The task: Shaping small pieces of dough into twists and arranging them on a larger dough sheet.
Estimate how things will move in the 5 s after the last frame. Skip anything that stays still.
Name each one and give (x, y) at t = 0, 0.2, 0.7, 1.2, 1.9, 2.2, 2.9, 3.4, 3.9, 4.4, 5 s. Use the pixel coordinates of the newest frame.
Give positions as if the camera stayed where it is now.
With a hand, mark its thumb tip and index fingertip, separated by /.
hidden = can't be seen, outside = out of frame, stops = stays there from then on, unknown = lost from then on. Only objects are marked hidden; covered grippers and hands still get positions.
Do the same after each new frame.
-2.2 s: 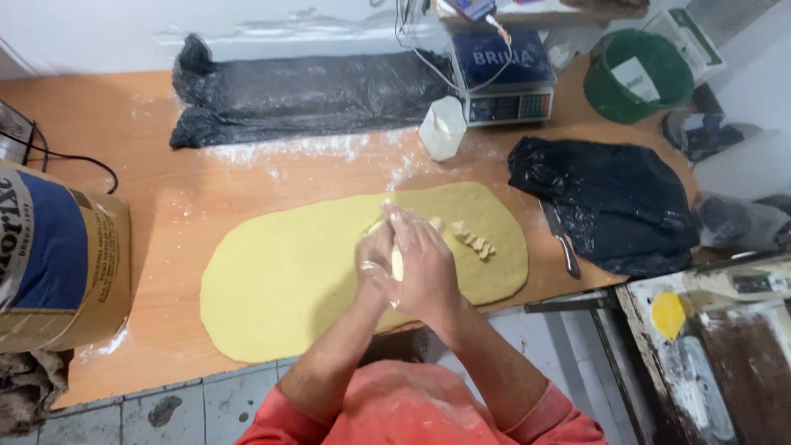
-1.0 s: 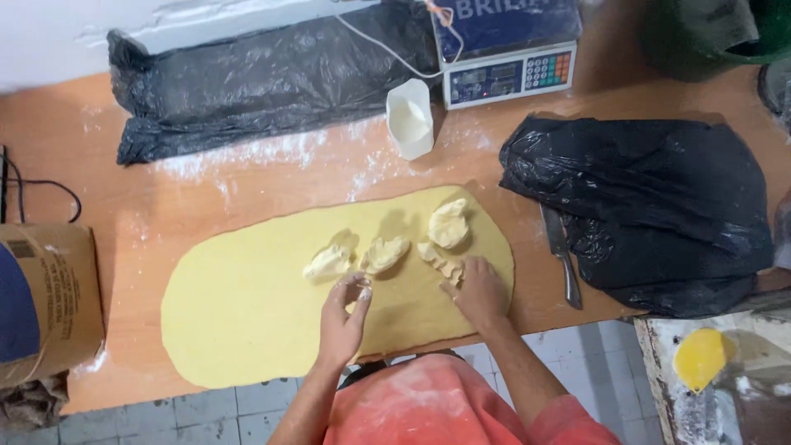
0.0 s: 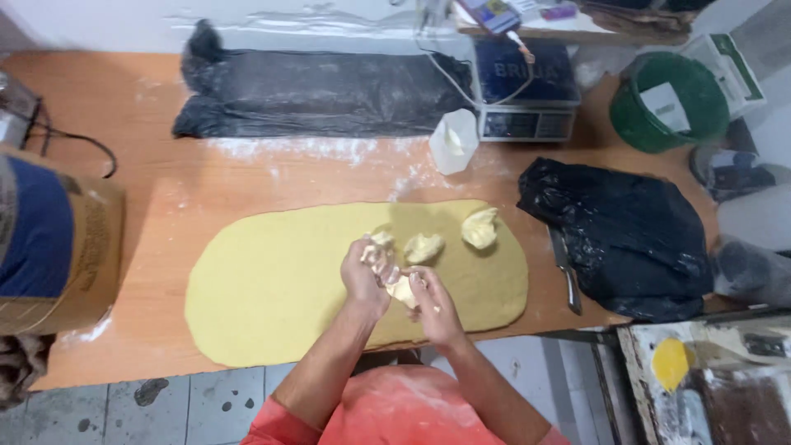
clump of pale butter bits: (398, 287) (389, 291) (372, 296) (446, 269) (479, 263) (500, 251) (469, 263) (414, 272) (419, 278) (423, 284) (469, 277)
left hand: (367, 239)/(380, 246) (379, 272)/(393, 235) (369, 264)/(380, 270) (440, 280)/(433, 241) (459, 234)/(467, 236) (471, 216)/(506, 220) (427, 225)/(439, 209) (393, 250)/(416, 255) (415, 297)/(413, 245) (409, 255)/(441, 248) (458, 235)/(494, 241)
right hand: (415, 281)/(404, 276) (417, 277)/(411, 276) (383, 276)/(386, 245) (469, 241)/(450, 237) (496, 278)/(511, 242) (499, 240)/(507, 237) (465, 253)/(468, 259) (425, 262)/(441, 222) (406, 287)/(388, 267) (440, 260)/(441, 267) (485, 245)/(479, 254)

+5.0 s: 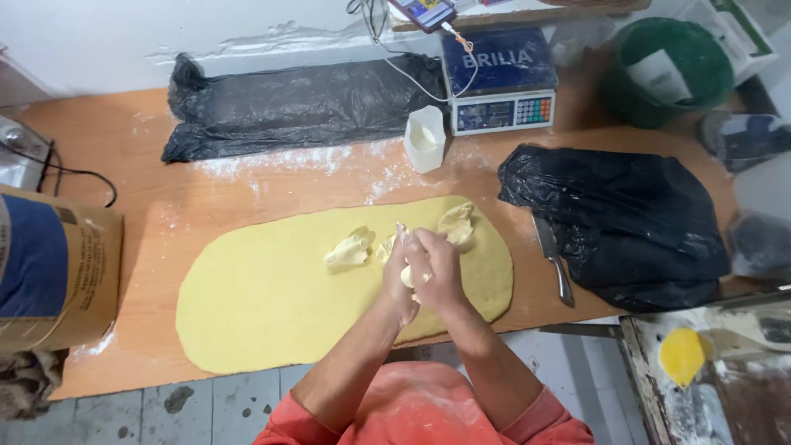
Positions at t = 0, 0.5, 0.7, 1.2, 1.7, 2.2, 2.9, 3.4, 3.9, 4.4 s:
clump of pale butter bits: (408, 274) (421, 264) (439, 270) (356, 295) (340, 301) (353, 307) (404, 263) (431, 249) (402, 261) hidden
left hand: (398, 233)/(439, 236) (409, 231)/(402, 242) (453, 270)/(439, 224) (305, 253)/(345, 217) (326, 272)/(349, 274) (326, 261)/(332, 279) (391, 244)/(415, 255) (429, 215)/(411, 190) (388, 237)/(405, 243) (317, 240)/(315, 224)
right hand: (412, 241)/(411, 250) (440, 242)/(417, 233) (439, 229)/(411, 229) (340, 263)/(343, 228) (330, 269)/(325, 284) (356, 280)/(341, 271) (414, 241)/(430, 202) (454, 240)/(438, 215) (417, 237)/(412, 248) (335, 255)/(330, 255)

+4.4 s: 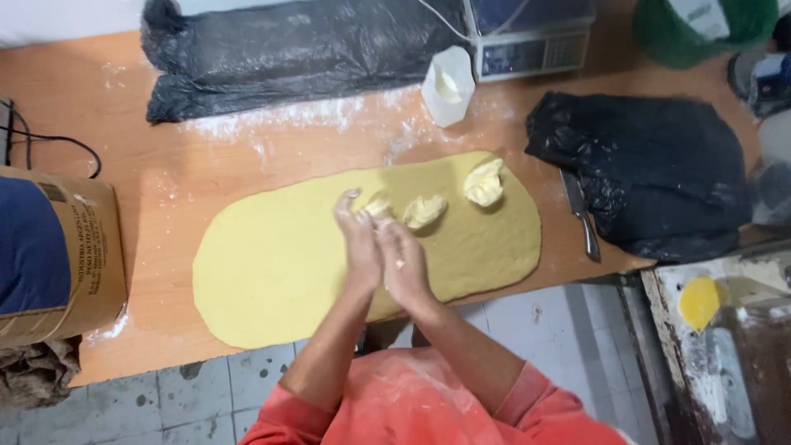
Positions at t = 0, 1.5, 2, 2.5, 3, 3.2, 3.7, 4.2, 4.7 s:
oval pale butter lump: (424, 211) (456, 228) (520, 248) (511, 207) stops
wedge-shaped pale butter lump: (374, 208) (374, 208) (379, 209) (439, 220) (430, 252) (411, 253) (372, 280) (427, 244) (402, 247)
left hand: (367, 215)/(357, 196) (461, 227)/(450, 213) (399, 217)/(380, 191) (458, 213)/(449, 204) (451, 253)/(431, 236) (422, 257)/(409, 244) (370, 270)/(361, 264) (426, 233)/(419, 228) (415, 247)/(392, 236)
right hand: (386, 230)/(376, 229) (473, 216)/(475, 203) (534, 198)/(538, 210) (521, 196)/(543, 171) (445, 213)/(449, 220) (425, 223)/(427, 230) (408, 180)/(420, 143) (435, 170)/(429, 169) (410, 205)/(415, 209)

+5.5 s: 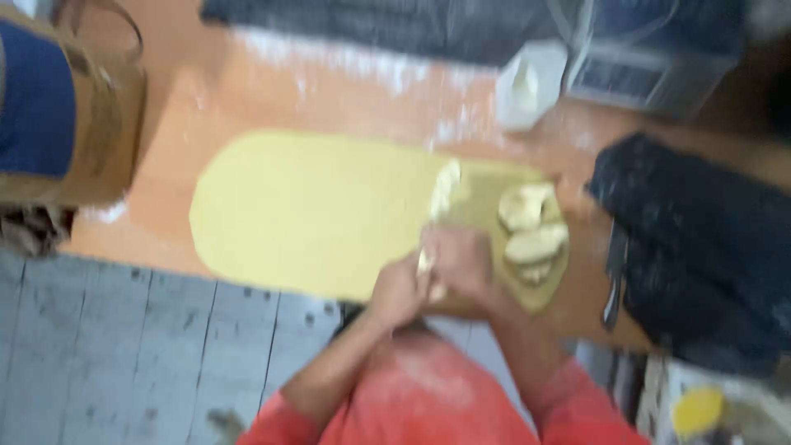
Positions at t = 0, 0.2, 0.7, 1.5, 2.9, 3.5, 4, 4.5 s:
wedge-shaped pale butter lump: (428, 269) (407, 276) (423, 287) (377, 299) (352, 284) (378, 226) (359, 246) (333, 285)
left hand: (427, 268)/(426, 260) (405, 272)/(398, 268) (421, 291)/(413, 273) (387, 312)/(378, 291) (360, 293)/(351, 278) (373, 228)/(375, 229) (362, 252)/(326, 216) (330, 278)/(328, 271)
right hand: (423, 236)/(433, 245) (485, 200)/(487, 189) (419, 247)/(430, 250) (477, 249)/(471, 247) (427, 206)/(426, 199) (376, 202)/(385, 209) (386, 222)/(388, 217) (356, 227)/(375, 191)

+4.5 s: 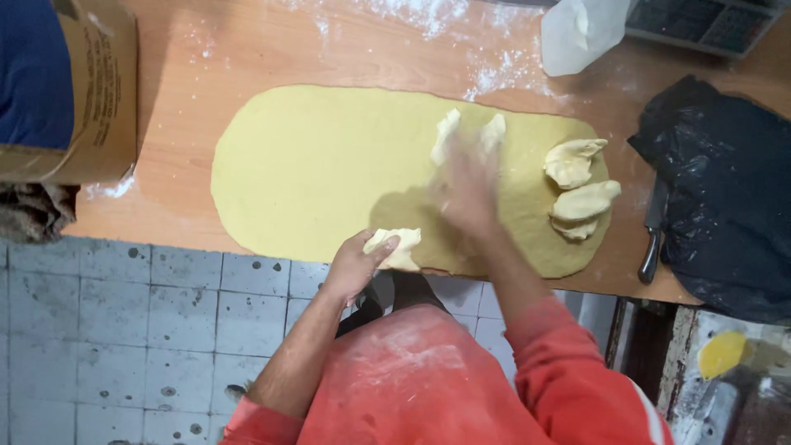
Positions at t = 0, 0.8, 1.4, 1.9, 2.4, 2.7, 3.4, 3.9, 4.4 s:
wedge-shaped pale butter lump: (394, 246) (383, 283) (381, 294) (396, 294) (409, 301) (366, 305) (367, 243) (386, 184) (368, 198)
left hand: (394, 239)/(384, 232) (388, 278)/(356, 237) (379, 298)/(379, 284) (406, 301)/(403, 287) (418, 312)/(408, 285) (370, 312)/(368, 285) (372, 241)/(357, 220) (386, 188)/(348, 142) (370, 217)/(362, 210)
right hand: (428, 183)/(451, 143) (421, 223)/(439, 185) (426, 251)/(432, 216) (485, 247)/(495, 236) (435, 273)/(438, 268) (444, 272)/(478, 233) (445, 89)/(459, 70) (384, 165)/(389, 163) (401, 185)/(394, 173)

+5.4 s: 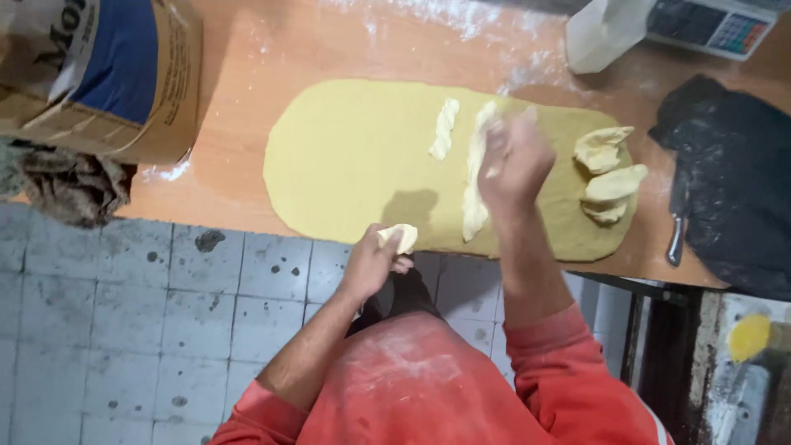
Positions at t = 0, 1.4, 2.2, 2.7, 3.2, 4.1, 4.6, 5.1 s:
wedge-shaped pale butter lump: (398, 237) (397, 267) (389, 283) (395, 226) (390, 160) (371, 182) (375, 187) hidden
left hand: (399, 234)/(396, 232) (402, 270)/(400, 278) (394, 278)/(380, 275) (407, 229)/(395, 209) (394, 142)/(393, 165) (373, 186)/(369, 188) (384, 185)/(378, 193) (372, 201)/(343, 170)
right hand: (476, 133)/(474, 121) (498, 186)/(499, 178) (421, 268)/(439, 221) (481, 145)/(473, 152) (404, 123)/(405, 126) (410, 72)/(433, 34) (424, 90)/(421, 112) (371, 194)/(378, 195)

